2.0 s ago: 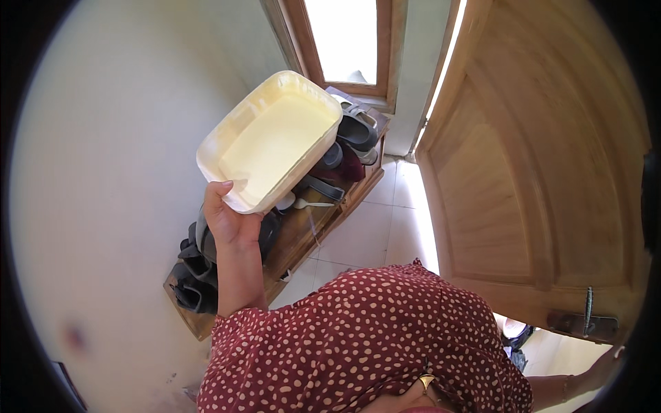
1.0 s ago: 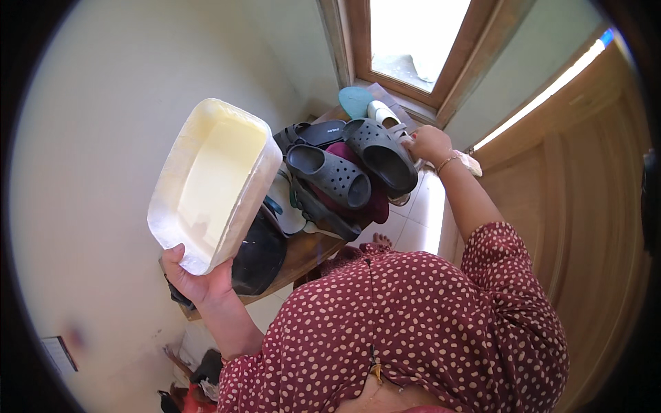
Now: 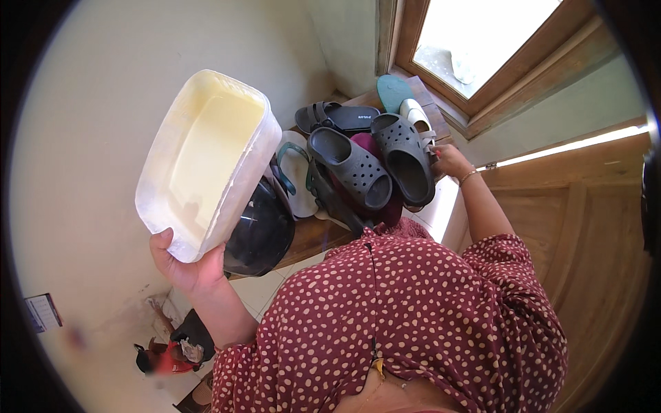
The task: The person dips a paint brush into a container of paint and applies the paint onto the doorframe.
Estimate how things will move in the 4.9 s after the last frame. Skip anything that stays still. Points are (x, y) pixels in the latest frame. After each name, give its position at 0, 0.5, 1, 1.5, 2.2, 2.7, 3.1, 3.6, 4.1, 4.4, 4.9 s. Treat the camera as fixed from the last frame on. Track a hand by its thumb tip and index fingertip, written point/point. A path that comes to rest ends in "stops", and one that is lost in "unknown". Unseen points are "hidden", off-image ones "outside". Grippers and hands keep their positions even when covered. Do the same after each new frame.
white plastic paint container: (207, 165) (233, 173) (194, 208) (222, 312) (272, 146) (308, 146) (313, 150) (334, 129) (393, 105) (472, 82) (593, 53)
paint brush with red-tipped handle: (436, 156) (511, 120) (587, 114) hidden hidden (346, 71) (463, 43) (444, 38) (502, 63) (560, 67) hidden
left hand: (165, 233)/(169, 191) (182, 264)/(186, 200) (139, 339)/(145, 240) (177, 411)/(156, 304) (192, 221)/(219, 147) (229, 197)/(261, 134) (224, 217)/(259, 143) (230, 198)/(274, 121) (253, 209)/(307, 91) (319, 195)/(353, 58) unknown
right hand: (434, 163)/(427, 149) (501, 113)/(502, 124) (599, 110)/(587, 117) unknown

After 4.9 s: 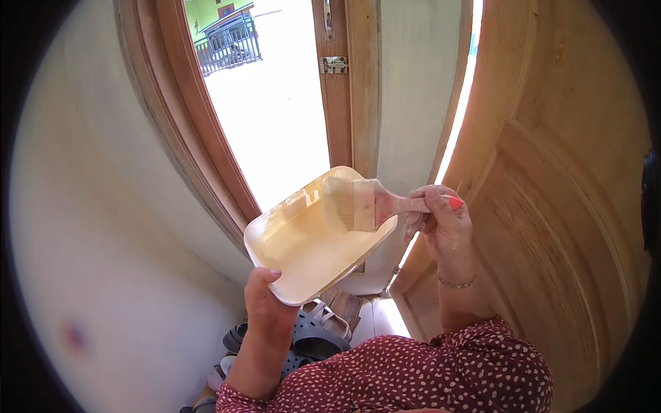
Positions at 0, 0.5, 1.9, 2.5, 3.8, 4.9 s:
white plastic paint container: (319, 235) (349, 203) (272, 320) (225, 298) (186, 285) (211, 282)
paint brush with red-tipped handle: (384, 203) (422, 139) (503, 49) hidden hidden hidden
left hand: (274, 270)/(289, 234) (312, 231)/(320, 206) (233, 369)/(245, 316) (204, 348)/(205, 301) (171, 333)/(169, 291) (189, 340)/(187, 296)
right hand: (436, 183)/(412, 192) (467, 142)/(450, 145) (505, 33)/(512, 44) unknown

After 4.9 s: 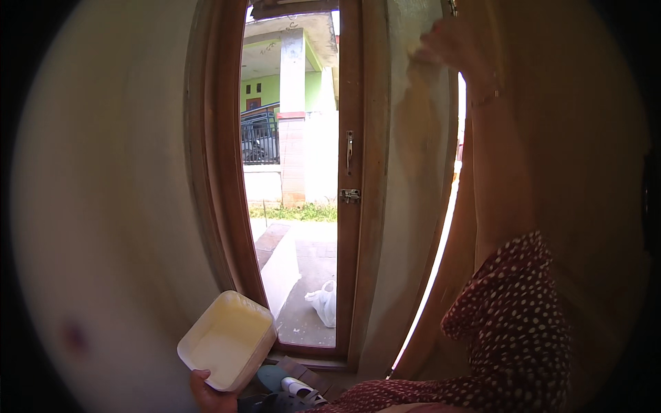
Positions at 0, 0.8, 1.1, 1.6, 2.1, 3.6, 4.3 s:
white plastic paint container: (227, 341) (227, 377) (227, 378) (219, 389) (241, 357) (235, 323) (249, 312)
paint brush with red-tipped handle: (423, 52) (414, 50) (411, 49) (425, 135) hidden hidden hidden
left hand: (200, 374)/(204, 346) (202, 401)/(210, 382) (205, 399)/(212, 382) (192, 412)/(203, 386) (221, 384)/(229, 362) (215, 346)/(219, 325) (231, 335)/(231, 316)
right hand: (425, 48)/(438, 51) outside (410, 49)/(424, 51) (417, 105)/(429, 113) outside/(436, 0) (386, 63)/(387, 64) outside

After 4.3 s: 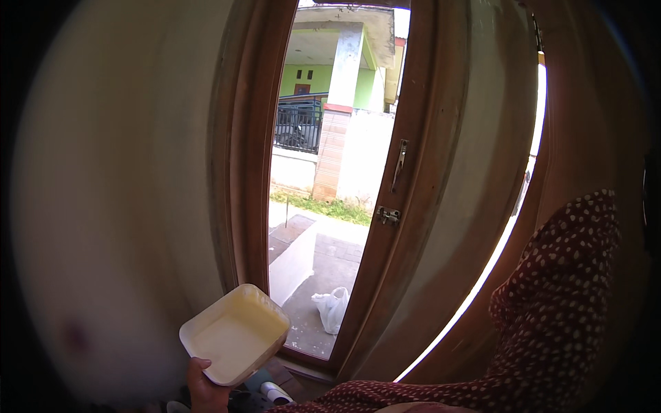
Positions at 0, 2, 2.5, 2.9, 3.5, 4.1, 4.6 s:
white plastic paint container: (234, 335) (217, 363) (225, 366) (202, 372) (213, 370) (218, 391) (242, 389)
paint brush with red-tipped handle: hidden (504, 70) (504, 122) (498, 173) (514, 183) (528, 193) (572, 51)
left hand: (205, 361)/(212, 332) (184, 382)/(198, 358) (191, 385)/(209, 360) (170, 389)/(186, 365) (177, 390)/(192, 363) (183, 411)/(200, 383) (206, 409)/(223, 389)
right hand: outside (506, 53)/(514, 57) outside (509, 143)/(498, 156) (508, 12)/(515, 22) (539, 157)/(543, 171) (574, 51)/(574, 55)

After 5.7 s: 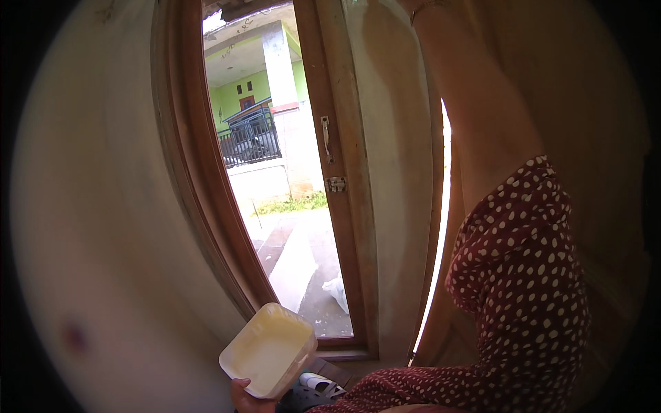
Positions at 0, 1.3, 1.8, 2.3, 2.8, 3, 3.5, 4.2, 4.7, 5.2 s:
white plastic paint container: (268, 350) (228, 361) (220, 376) (230, 368) (235, 355) (238, 352) (249, 360) (247, 374) (236, 386) (229, 389)
paint brush with red-tipped handle: hidden (310, 33) (285, 17) (337, 14) outside outside (370, 192) (352, 70) outside (362, 148)
left hand: (238, 376)/(254, 360) (209, 387)/(214, 363) (202, 399)/(209, 375) (210, 393)/(219, 375) (219, 381)/(224, 357) (221, 378)/(225, 355) (226, 387)/(233, 361) (227, 402)/(230, 375) (215, 411)/(222, 384) outside/(214, 387)
right hand: outside (307, 36)/(323, 34) (290, 7)/(304, 17) (322, 5)/(339, 9) outside outside (372, 173)/(387, 176) outside outside (360, 138)/(363, 125)

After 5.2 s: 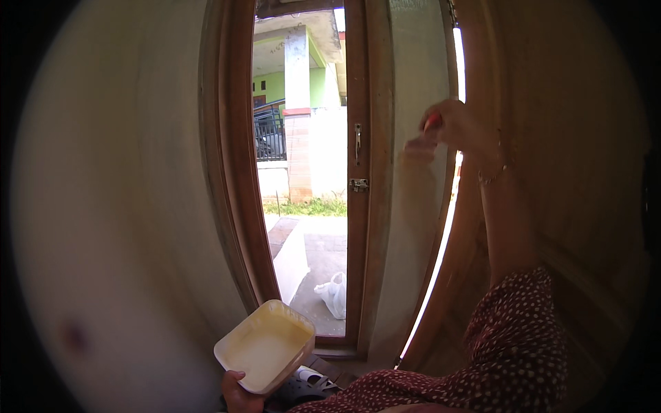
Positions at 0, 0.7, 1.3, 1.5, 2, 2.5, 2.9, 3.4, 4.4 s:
white plastic paint container: (264, 347) (266, 336) (265, 346) (270, 344) (274, 338) (271, 352) (276, 383) (284, 360) (317, 353)
paint brush with red-tipped handle: (424, 139) (419, 93) (422, 47) (422, 34) (425, 124) (415, 222) (442, 162) (411, 229) (409, 287)
left hand: (238, 374)/(245, 346) (247, 358)/(251, 333) (247, 369)/(252, 351) (249, 371)/(252, 350) (255, 366)/(257, 341) (247, 378)/(253, 354) (250, 412)/(255, 382) (262, 387)/(264, 363) (296, 374)/(293, 355)
right hand: (425, 132)/(427, 125) (427, 83)/(427, 79) outside (432, 35)/(427, 32) (432, 13)/(431, 8) (419, 225)/(416, 218) (437, 162)/(437, 157) (415, 240)/(408, 232) (411, 293)/(407, 287)

